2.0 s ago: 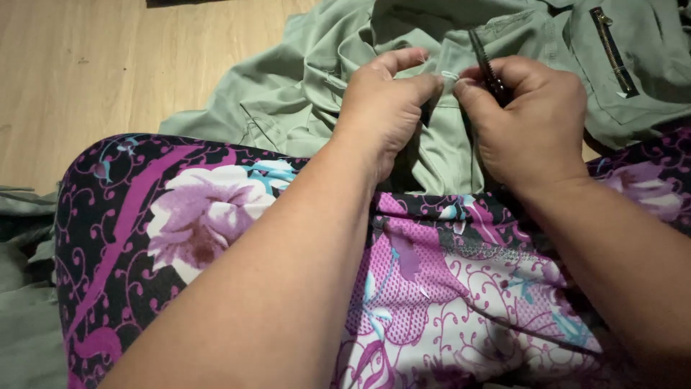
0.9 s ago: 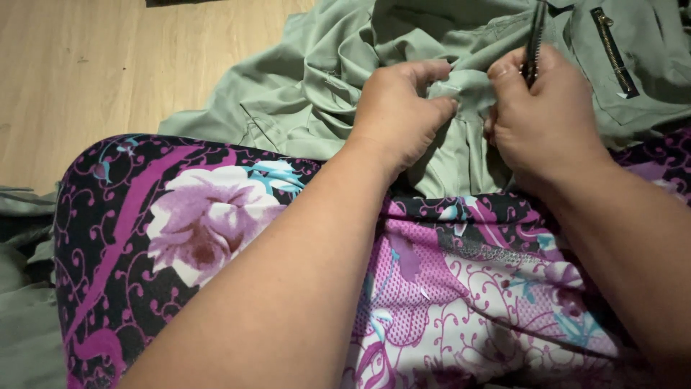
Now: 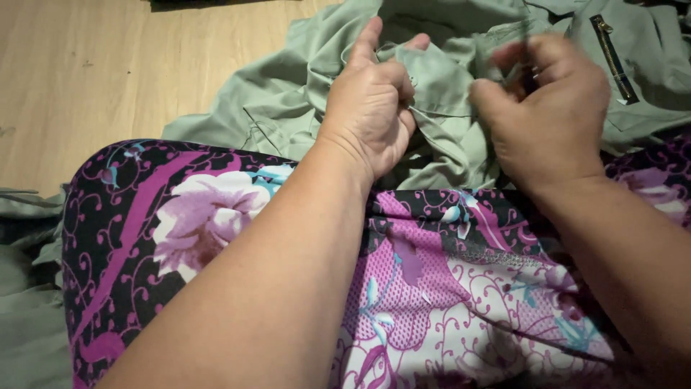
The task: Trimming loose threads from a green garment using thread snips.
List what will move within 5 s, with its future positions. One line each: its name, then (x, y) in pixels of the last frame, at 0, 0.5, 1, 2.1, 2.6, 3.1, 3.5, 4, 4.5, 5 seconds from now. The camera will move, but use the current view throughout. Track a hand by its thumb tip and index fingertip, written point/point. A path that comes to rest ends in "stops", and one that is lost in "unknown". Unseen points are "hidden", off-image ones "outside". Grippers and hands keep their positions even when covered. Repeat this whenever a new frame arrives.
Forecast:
black thread snips: (528, 65) (478, 95) (503, 70) (507, 68) (446, 104) (437, 105) (437, 100) (419, 108) (418, 108) (438, 99)
green garment: (437, 86) (431, 89) (434, 88) (432, 88) (428, 77) (429, 81) (424, 81) stops
left hand: (408, 93)/(377, 20) (411, 82)/(379, 46) (401, 95)/(393, 38) (411, 85)/(416, 96) (405, 77)/(402, 84) (406, 77)/(406, 82) (394, 64)/(393, 74) (399, 62)/(398, 74) (402, 64)/(401, 72) (392, 83)/(373, 63)
right hand: (483, 80)/(489, 65) (450, 104)/(446, 101) (462, 79)/(463, 79) (480, 95)/(483, 116) (439, 116)/(442, 83) (440, 110)/(441, 106) (441, 105)/(444, 106) (421, 117)/(423, 108) (422, 115)/(422, 110) (432, 107)/(431, 109)

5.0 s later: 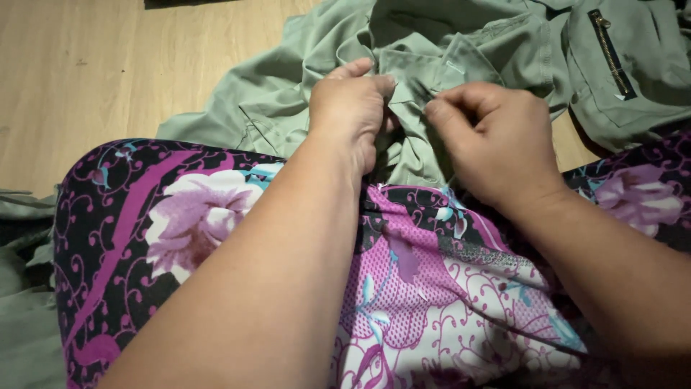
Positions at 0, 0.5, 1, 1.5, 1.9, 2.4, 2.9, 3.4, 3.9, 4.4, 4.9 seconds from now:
black thread snips: (437, 97) (531, 60) (526, 65) (624, 50) (622, 56) (509, 80) (521, 81) (505, 87) (482, 84) (486, 101) (488, 102)
green garment: (421, 80) (454, 81) (451, 72) (455, 82) (430, 86) (436, 80) (442, 85) (444, 87) (451, 85) (456, 72) (455, 72)
left hand: (391, 81)/(372, 61) (426, 92)/(451, 67) (453, 106)/(445, 112) (442, 112)/(438, 109) (372, 107)/(381, 75) (430, 105)/(436, 77) (407, 80)/(405, 48) (428, 70)/(424, 104) (438, 68)/(440, 95) stops
right hand: (431, 105)/(430, 107) (493, 60)/(485, 71) (483, 73)/(491, 82) (598, 45)/(587, 53) (587, 50)/(581, 51) (448, 90)/(478, 74) (477, 85)/(504, 78) (462, 96)/(477, 88) (475, 95)/(482, 62) (480, 114)/(486, 85) (480, 112)/(494, 90)

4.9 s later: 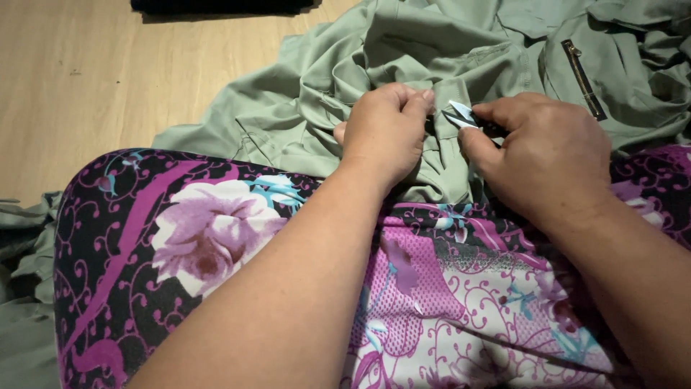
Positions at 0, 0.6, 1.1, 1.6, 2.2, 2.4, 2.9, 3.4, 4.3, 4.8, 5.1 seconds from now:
black thread snips: (475, 120) (482, 121) (484, 116) (476, 112) (477, 117) (477, 117) (518, 78) (521, 81) (567, 90) (523, 125) (512, 117)
left hand: (429, 91)/(432, 116) (428, 91)/(430, 118) (437, 96)/(434, 122) (435, 96)/(437, 118) (437, 92)/(440, 120) (440, 96)/(443, 120) (378, 72)/(388, 79) (434, 108)/(402, 133) (393, 112)/(402, 99) (455, 109)/(445, 82) (452, 127)/(440, 106)
right hand: (469, 129)/(480, 109) (475, 131)/(488, 113) (477, 122)/(489, 102) (475, 119)/(484, 106) (474, 124)/(486, 106) (473, 123)/(483, 105) (519, 84)/(505, 101) (492, 113)/(486, 108) (519, 91)/(528, 85) (552, 33)/(503, 86) (537, 37)/(494, 96)

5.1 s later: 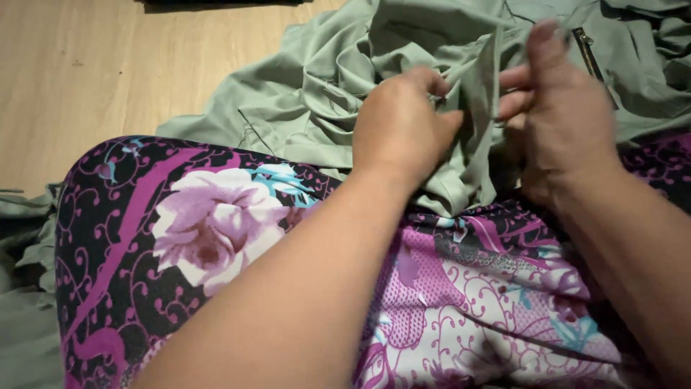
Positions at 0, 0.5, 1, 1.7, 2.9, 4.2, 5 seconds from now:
black thread snips: (520, 105) (501, 92) (575, 81) (571, 87) (530, 76) (510, 89) (516, 93)
green garment: (459, 86) (457, 79) (444, 89) (448, 90) (440, 87) (431, 89) (438, 85)
left hand: (458, 116)/(445, 94) (440, 103)/(445, 58) (387, 72)/(351, 56) (370, 79)/(374, 69) (381, 95)/(391, 98) (401, 74)/(394, 111) (444, 101)/(405, 60)
right hand: (549, 19)/(502, 83) (438, 105)/(445, 95) (520, 102)/(545, 82) (517, 95)/(533, 81) (469, 102)/(472, 96) (452, 89)/(453, 83) (474, 90)/(473, 99)

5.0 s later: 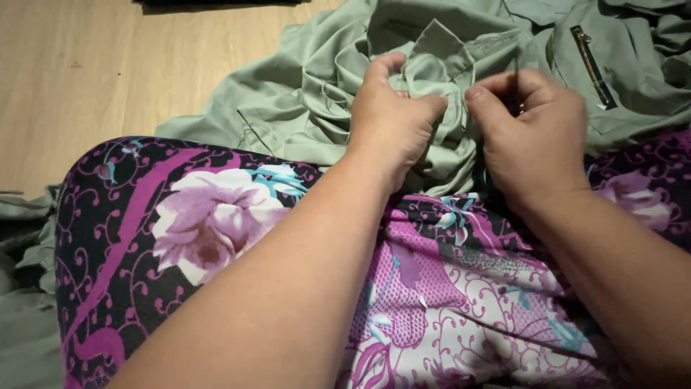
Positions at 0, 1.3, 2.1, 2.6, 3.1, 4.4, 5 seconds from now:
black thread snips: (515, 92) (550, 69) (499, 99) (563, 82) (528, 125) (577, 77) (498, 113)
green garment: (437, 84) (455, 87) (447, 84) (452, 83) (450, 79) (447, 84) (435, 79)
left hand: (443, 100)/(404, 59) (439, 109)/(450, 77) (449, 101)/(450, 66) (443, 101)/(446, 65) (368, 52)/(335, 38) (378, 19)/(379, 77) (445, 115)/(435, 98)
right hand: (473, 89)/(472, 98) (500, 71)/(507, 84) (470, 98)/(475, 118) (515, 89)/(536, 80) (532, 85)/(541, 88) (511, 97)/(531, 78) (471, 97)/(459, 85)

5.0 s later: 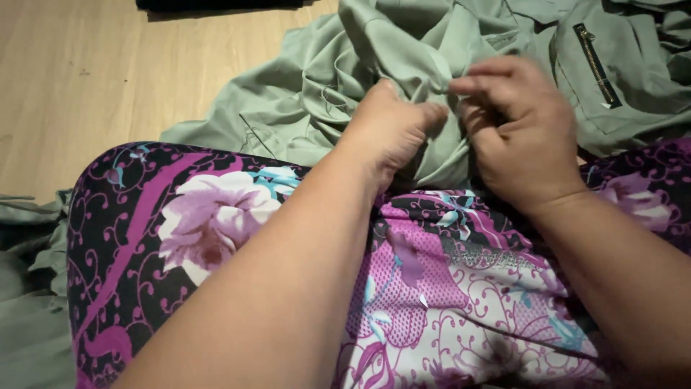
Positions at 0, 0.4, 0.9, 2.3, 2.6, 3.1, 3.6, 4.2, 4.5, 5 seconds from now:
black thread snips: (494, 113) (505, 89) (491, 101) (469, 111) (470, 111) (470, 107) stops
green garment: (432, 81) (443, 93) (443, 97) (441, 86) stops
left hand: (442, 116)/(432, 100) (422, 107)/(457, 60) (439, 120)/(442, 85) (432, 109)/(428, 75) (432, 105)/(431, 64) (433, 106)/(432, 68) (439, 106)/(437, 69) stops
right hand: (467, 98)/(455, 86) (454, 107)/(458, 86) (456, 112)/(457, 110) (470, 124)/(479, 112) (470, 120)/(477, 109) (471, 119)/(479, 104) (473, 115)/(480, 104) (474, 117)/(483, 111) (469, 118)/(479, 114) (472, 115)/(480, 102)

